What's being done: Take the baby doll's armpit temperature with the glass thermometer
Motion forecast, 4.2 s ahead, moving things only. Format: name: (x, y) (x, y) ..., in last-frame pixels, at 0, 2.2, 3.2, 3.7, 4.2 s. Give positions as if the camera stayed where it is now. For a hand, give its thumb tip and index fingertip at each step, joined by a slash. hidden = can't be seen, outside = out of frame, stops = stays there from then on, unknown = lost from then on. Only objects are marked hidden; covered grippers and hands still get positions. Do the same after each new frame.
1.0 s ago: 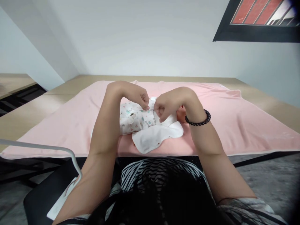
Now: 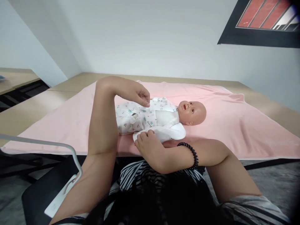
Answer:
left hand: (149, 108)/(145, 106) (147, 111)/(141, 108) (140, 108)/(137, 107) stops
right hand: (146, 150)/(138, 145) (155, 109)/(154, 112) (171, 107)/(159, 103) (170, 113)/(160, 108) (176, 106)/(166, 103)

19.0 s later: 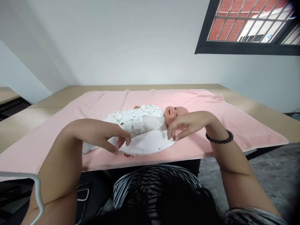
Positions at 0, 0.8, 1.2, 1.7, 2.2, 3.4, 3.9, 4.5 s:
glass thermometer with blue end: hidden hidden hidden hidden (150, 105) (144, 95) (168, 94) (169, 106)
left hand: (122, 145)/(126, 144) (139, 119)/(130, 118) (133, 97)/(134, 94) (149, 110)/(149, 113) (148, 103)/(148, 104) (138, 94)/(139, 94) (139, 102)/(135, 100) (137, 106)/(137, 101)
right hand: (174, 138)/(169, 138) (162, 106)/(163, 106) (164, 98)/(163, 99) (156, 116)/(157, 117) (155, 101)/(154, 103) (157, 94)/(154, 96) (172, 95)/(176, 94) (167, 104)/(169, 105)

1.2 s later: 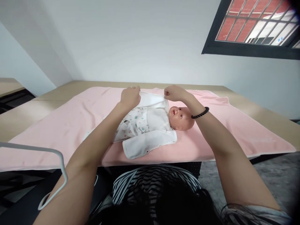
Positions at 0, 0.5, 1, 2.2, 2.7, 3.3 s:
glass thermometer with blue end: hidden hidden (154, 104) (149, 93) (172, 94) (173, 105)
left hand: (137, 95)/(139, 92) (152, 109)/(152, 112) (152, 102)/(152, 103) (143, 92)/(144, 93) (142, 101)/(138, 98) (140, 104)/(140, 99)
right hand: (169, 97)/(167, 98) (160, 115)/(160, 117) (160, 100)/(158, 102) (162, 93)/(159, 95) (177, 94)/(180, 94) (171, 104)/(173, 105)

